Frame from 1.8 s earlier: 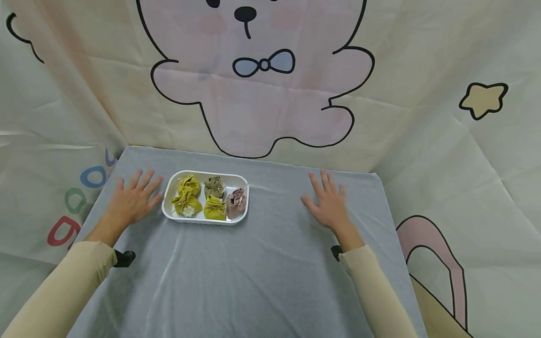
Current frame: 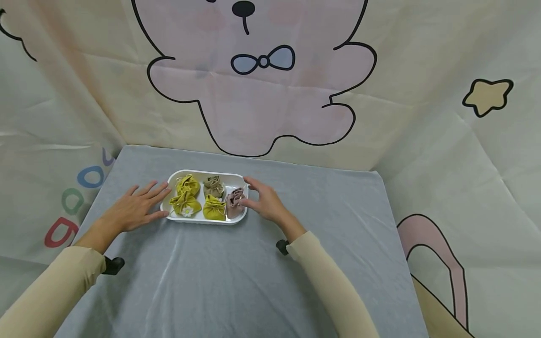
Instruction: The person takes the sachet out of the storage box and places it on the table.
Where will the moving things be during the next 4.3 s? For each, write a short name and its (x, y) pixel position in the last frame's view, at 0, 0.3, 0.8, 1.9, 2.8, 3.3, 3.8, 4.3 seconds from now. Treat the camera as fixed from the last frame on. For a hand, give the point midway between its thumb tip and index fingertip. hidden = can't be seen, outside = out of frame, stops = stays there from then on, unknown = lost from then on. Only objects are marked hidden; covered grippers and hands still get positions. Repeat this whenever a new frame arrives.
pink sachet: (235, 202) (235, 202) (234, 202) (235, 203) (232, 203) (236, 200) (246, 195) (268, 196)
right hand: (244, 190) (239, 191) (239, 195) (235, 197) (234, 194) (240, 189) (254, 184) (276, 187)

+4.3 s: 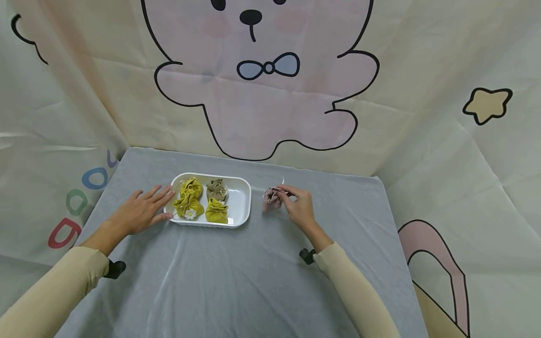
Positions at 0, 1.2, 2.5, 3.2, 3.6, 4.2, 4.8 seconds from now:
pink sachet: (271, 199) (279, 203) (283, 210) stops
right hand: (279, 190) (289, 193) (248, 186) (221, 202) (217, 207) stops

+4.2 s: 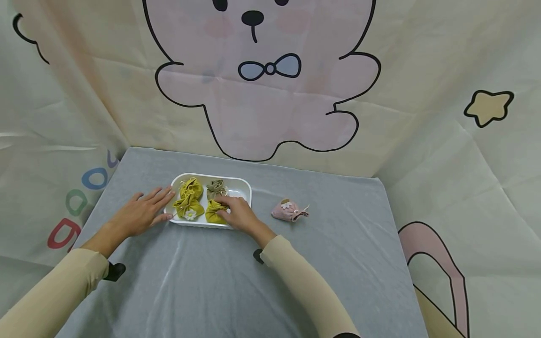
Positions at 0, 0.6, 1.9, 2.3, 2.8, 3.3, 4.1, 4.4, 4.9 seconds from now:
yellow sachet: (216, 213) (216, 213) (227, 197) (240, 189) (257, 188) (267, 189) (267, 195) stops
right hand: (216, 207) (217, 206) (231, 189) (245, 180) (265, 177) (275, 179) (272, 186) (267, 182) (246, 178)

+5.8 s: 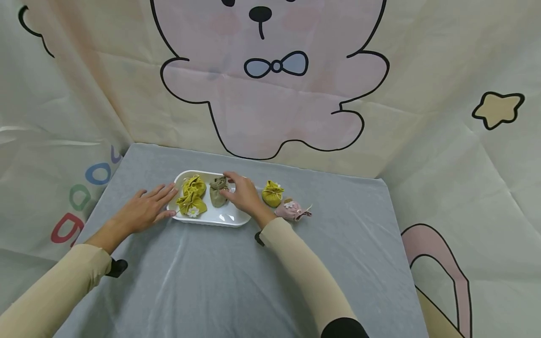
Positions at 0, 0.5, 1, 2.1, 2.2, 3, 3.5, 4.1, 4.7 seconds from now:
gray-brown sachet: (218, 192) (218, 191) (218, 191) (218, 189) (219, 187) (231, 187) (243, 191) (257, 201) (265, 206)
right hand: (224, 183) (221, 183) (223, 181) (222, 181) (223, 179) (237, 178) (251, 183) (267, 194) (275, 200)

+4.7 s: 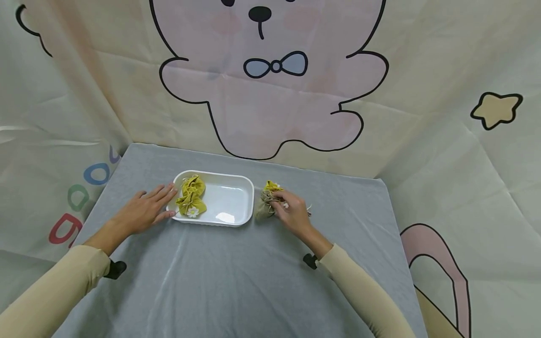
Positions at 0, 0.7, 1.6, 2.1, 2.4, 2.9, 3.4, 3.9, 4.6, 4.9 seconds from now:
right hand: (274, 200) (274, 206) (262, 194) (236, 188) (223, 189) (207, 191) (197, 194) (193, 195) (188, 200) (189, 202)

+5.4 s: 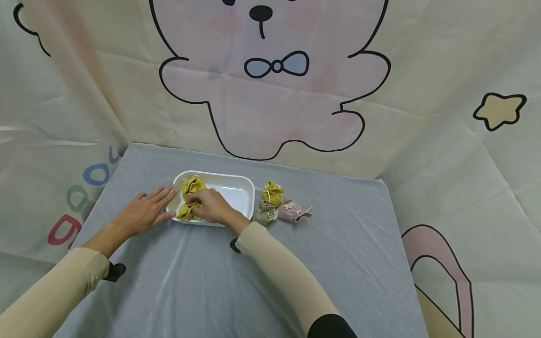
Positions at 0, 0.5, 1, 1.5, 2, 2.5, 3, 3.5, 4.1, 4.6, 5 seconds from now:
yellow sachet with white flower: (187, 210) (187, 207) (190, 199) (203, 196) (221, 202) (247, 208) (266, 215) (277, 221) (280, 226) (282, 230) (282, 230)
right hand: (191, 209) (189, 199) (194, 191) (207, 186) (225, 191) (254, 198) (275, 206) (285, 212) (291, 218) stops

